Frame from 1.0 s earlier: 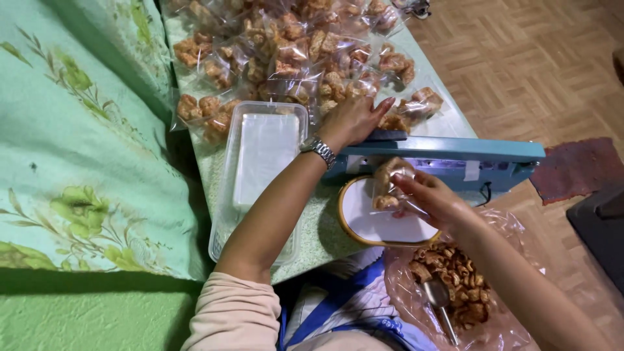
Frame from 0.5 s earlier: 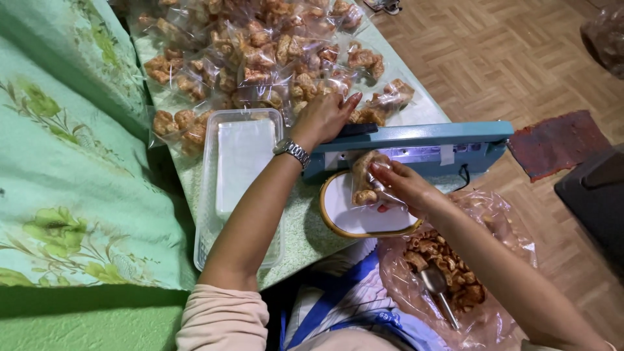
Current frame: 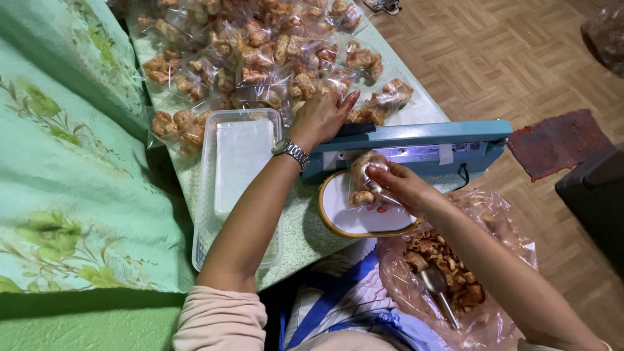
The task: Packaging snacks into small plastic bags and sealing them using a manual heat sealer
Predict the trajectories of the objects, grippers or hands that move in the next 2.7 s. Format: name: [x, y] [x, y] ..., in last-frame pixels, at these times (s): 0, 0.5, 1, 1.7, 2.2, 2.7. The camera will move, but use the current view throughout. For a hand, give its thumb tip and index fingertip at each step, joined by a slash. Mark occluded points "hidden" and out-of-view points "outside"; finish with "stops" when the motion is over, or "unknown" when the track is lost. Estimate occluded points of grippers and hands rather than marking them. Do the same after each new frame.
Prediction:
small clear bag of snacks: [369, 179] [368, 180] [368, 178] [390, 203] [408, 226] [415, 246]
teal heat sealer lever arm: [409, 134] [410, 133] [410, 133] [426, 129] stops
left hand: [359, 95]/[342, 119] [360, 95]/[341, 117] [354, 95]/[339, 107] [383, 178]/[350, 124] [411, 253]/[414, 203] [411, 280]/[421, 234]
right hand: [367, 166]/[370, 170] [366, 167]/[368, 171] [369, 160]/[376, 161] [381, 229]/[397, 180] [407, 245]/[432, 204] [418, 261]/[435, 223]

